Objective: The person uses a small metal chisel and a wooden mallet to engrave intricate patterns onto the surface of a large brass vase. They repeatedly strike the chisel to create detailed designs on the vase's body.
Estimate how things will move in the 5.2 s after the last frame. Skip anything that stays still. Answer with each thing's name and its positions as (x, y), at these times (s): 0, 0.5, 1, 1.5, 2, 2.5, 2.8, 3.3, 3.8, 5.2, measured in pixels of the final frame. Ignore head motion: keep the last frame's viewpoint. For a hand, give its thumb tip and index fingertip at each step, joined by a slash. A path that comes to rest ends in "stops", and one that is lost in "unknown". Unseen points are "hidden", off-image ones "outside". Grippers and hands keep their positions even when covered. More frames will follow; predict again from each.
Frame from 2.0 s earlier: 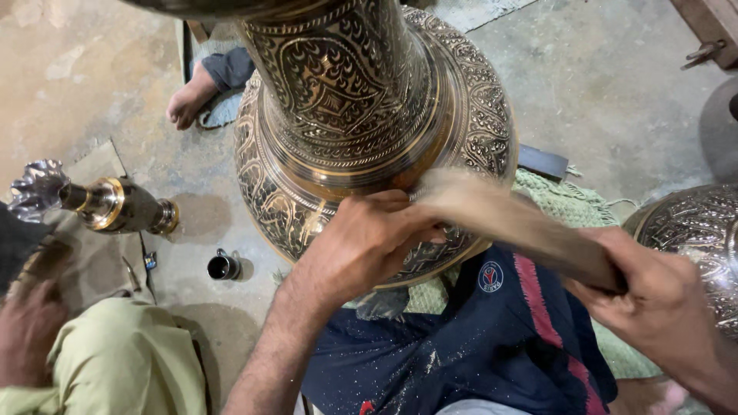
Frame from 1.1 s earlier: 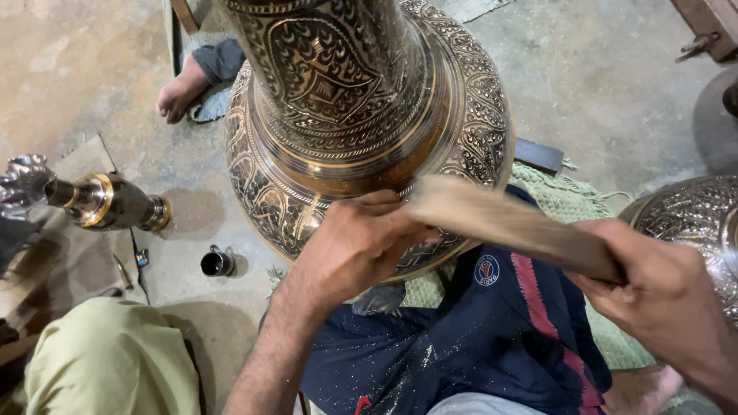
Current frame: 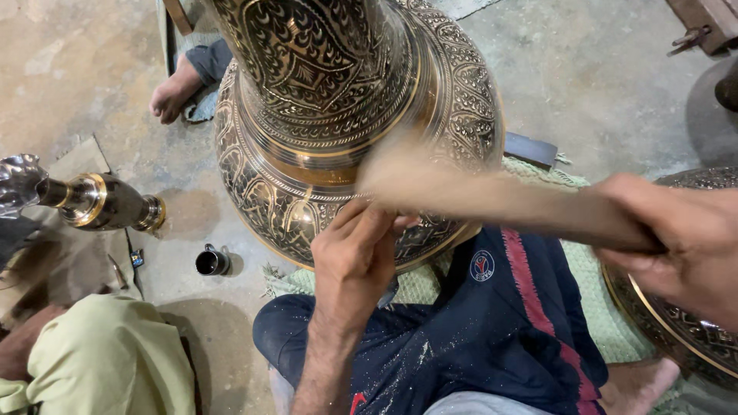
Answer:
wooden mallet stick: (513, 205) (487, 174) (402, 279) (404, 288) (415, 286) (420, 246) (427, 192) (422, 243) (427, 242) (385, 317)
small metal chisel: (410, 213) (406, 219) (380, 223) (387, 223) (394, 223) (394, 232) (394, 237) hidden hidden (376, 257)
left hand: (393, 218)/(403, 198) (397, 222)/(401, 200) (390, 240)/(386, 224) (405, 234)/(406, 225) (406, 242)/(402, 218) (384, 245)/(387, 231) (384, 241)/(384, 230) (396, 250)/(397, 238) (402, 248)/(402, 223) (387, 260)/(383, 243)
right hand: (594, 245)/(586, 212) (563, 218)/(565, 169) (550, 225)/(543, 200) (538, 229)/(543, 200) (537, 226)/(527, 195) (537, 236)/(535, 196) (530, 252)/(529, 207) (547, 249)/(533, 215) (537, 240)/(527, 208) (513, 249)/(510, 223)

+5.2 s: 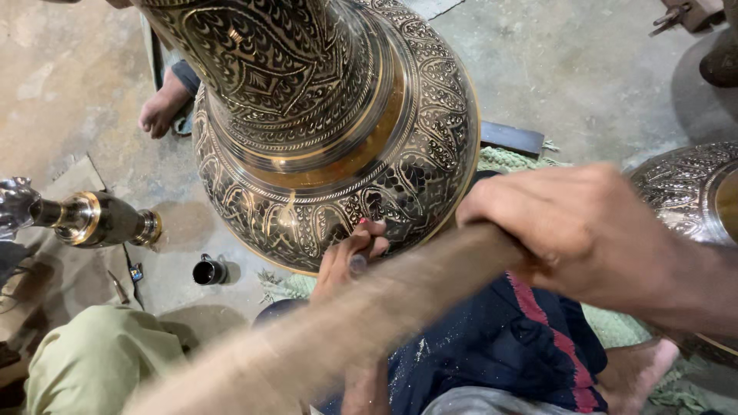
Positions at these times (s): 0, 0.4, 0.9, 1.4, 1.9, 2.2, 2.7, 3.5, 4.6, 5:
wooden mallet stick: (363, 317) (379, 286) (376, 310) (431, 188) (427, 287) (425, 205) (420, 257) (447, 280) (472, 244) (491, 237)
small metal chisel: (360, 258) (359, 253) (361, 253) (384, 230) (384, 230) (392, 242) (393, 240) (395, 238) (254, 332) (250, 366)
left hand: (372, 261)/(366, 244) (384, 252)/(361, 235) (378, 245)/(376, 226) (376, 236)/(371, 218) (385, 250)/(381, 231) (373, 248)/(380, 231) (399, 248)/(392, 219) (395, 246)/(398, 220) (274, 332)/(266, 327) (268, 353)/(255, 346)
right hand: (487, 241)/(482, 214) (481, 222)/(486, 203) (470, 215)/(483, 197) (524, 194)/(529, 174) (513, 230)/(515, 199) (506, 248)/(514, 204) (524, 247)/(517, 226) (538, 231)/(528, 212) (518, 271)/(512, 247) (509, 293)/(507, 267)

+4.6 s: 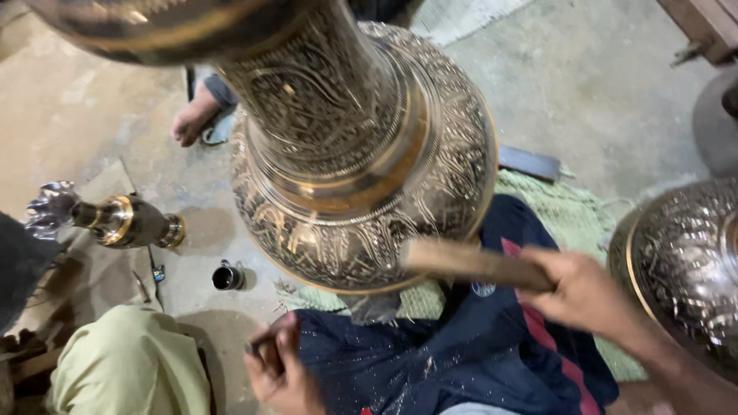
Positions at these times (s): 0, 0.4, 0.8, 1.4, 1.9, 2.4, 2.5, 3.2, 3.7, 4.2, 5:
wooden mallet stick: (479, 265) (497, 257) (593, 268) (550, 210) (496, 217) (518, 212) (465, 222) (468, 223) (496, 190) (472, 203) (528, 200)
small metal chisel: (265, 337) (259, 369) (358, 224) (412, 218) (416, 220) (420, 221) (420, 220) (419, 216) (417, 213) (423, 213) (431, 213)
left hand: (284, 338)/(277, 333) (277, 357)/(264, 349) (371, 249)/(358, 213) (383, 252)/(411, 206) (396, 252)/(409, 236) (389, 253)/(411, 238) (393, 255)/(405, 237) (394, 250)/(406, 233) (395, 235)/(410, 203) (395, 231)/(413, 207) (384, 241)/(413, 210)
right hand: (521, 294)/(517, 271) (512, 313)/(511, 288) (517, 303)/(525, 289) (581, 280)/(579, 211) (565, 253)/(536, 187) (555, 248)/(539, 190) (559, 244)/(538, 189) (565, 238)/(539, 189) (570, 232)/(550, 172) (547, 226)/(536, 167) (558, 231)/(549, 168)

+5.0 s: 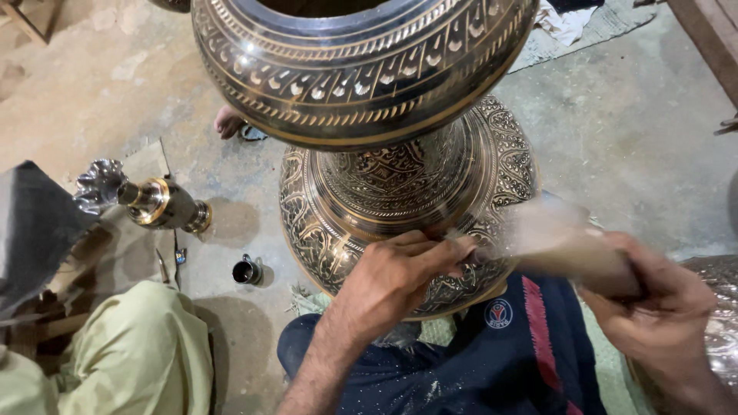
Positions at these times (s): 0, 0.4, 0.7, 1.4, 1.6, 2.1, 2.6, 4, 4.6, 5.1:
wooden mallet stick: (565, 254) (557, 230) (537, 238) (520, 239) (524, 245) (543, 257) (476, 256) (418, 271) (394, 314) (416, 320)
small metal chisel: (475, 252) (461, 248) hidden hidden hidden (369, 272) (408, 301) hidden (402, 264) (407, 275)
left hand: (426, 270)/(460, 248) (436, 263)/(457, 235) (435, 263)/(452, 238) (448, 266)/(453, 240) (444, 268)/(450, 244) (399, 271)/(379, 253) (413, 270)/(408, 253) (430, 277)/(408, 251) (423, 278)/(415, 277) (433, 279)/(415, 262)
right hand: (588, 286)/(590, 229) (611, 278)/(596, 218) (613, 276)/(579, 218) (588, 278)/(582, 218) (596, 281)/(585, 225) (572, 321)/(566, 273) (598, 259)/(576, 214) (487, 230)/(488, 202) (511, 249)/(495, 211) (528, 256)/(513, 231)

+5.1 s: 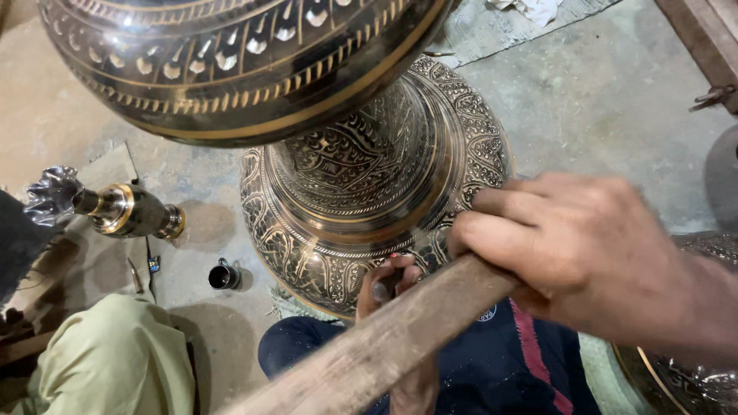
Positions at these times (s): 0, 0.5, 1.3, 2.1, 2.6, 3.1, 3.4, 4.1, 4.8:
wooden mallet stick: (392, 340) (397, 337) (400, 326) (471, 251) (570, 305) (514, 240) (372, 264) (337, 294) (339, 303)
small metal chisel: (386, 285) (387, 282) (391, 283) (262, 330) (266, 365) (347, 281) (359, 314) (357, 322) hidden
left hand: (414, 287)/(394, 270) (417, 281)/(398, 263) (398, 290)/(397, 267) (291, 329)/(274, 325) (288, 360)/(272, 352) (370, 279)/(348, 261) (370, 287)/(354, 280) (368, 288)/(367, 286) (367, 291)/(366, 291)
right hand: (510, 263)/(493, 236) (491, 261)/(482, 230) (473, 265)/(479, 234) (572, 244)/(564, 222) (524, 340)/(533, 329) (573, 295)/(550, 239) (512, 257)/(459, 195) (432, 213)/(403, 197) (448, 227)/(419, 215)

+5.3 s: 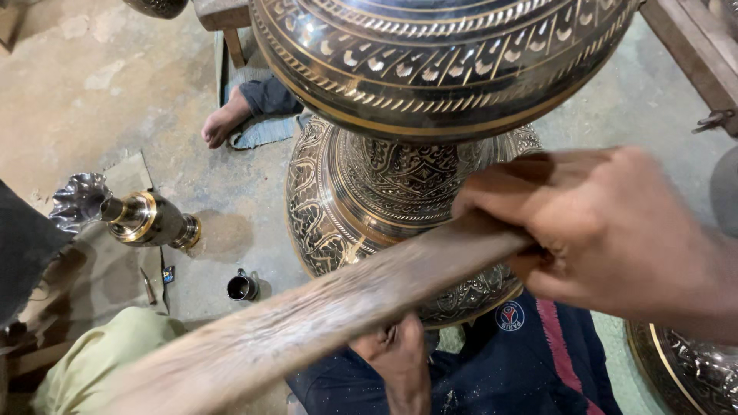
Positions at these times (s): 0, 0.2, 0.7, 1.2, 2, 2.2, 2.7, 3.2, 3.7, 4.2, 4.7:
wooden mallet stick: (346, 305) (393, 287) (377, 313) (394, 303) (389, 327) (389, 303) (384, 288) (384, 306) (371, 337) (394, 337) (372, 354)
left hand: (403, 301)/(395, 295) (398, 293)/(391, 294) (402, 304)/(397, 294) (417, 300)/(404, 278) (411, 299)/(390, 285) (401, 307)/(387, 290) (399, 298)/(394, 304) (397, 297)/(390, 296) (427, 301)/(396, 279) (422, 297)/(393, 279) (416, 302)/(390, 284)
right hand: (504, 242)/(470, 215) (529, 236)/(485, 204) (478, 250)/(450, 224) (469, 274)/(456, 245) (520, 257)/(495, 230) (505, 252)/(497, 216) (530, 291)/(498, 224) (522, 277)/(489, 233) (525, 284)/(506, 242) (523, 291)/(510, 256) (526, 292)/(511, 265)

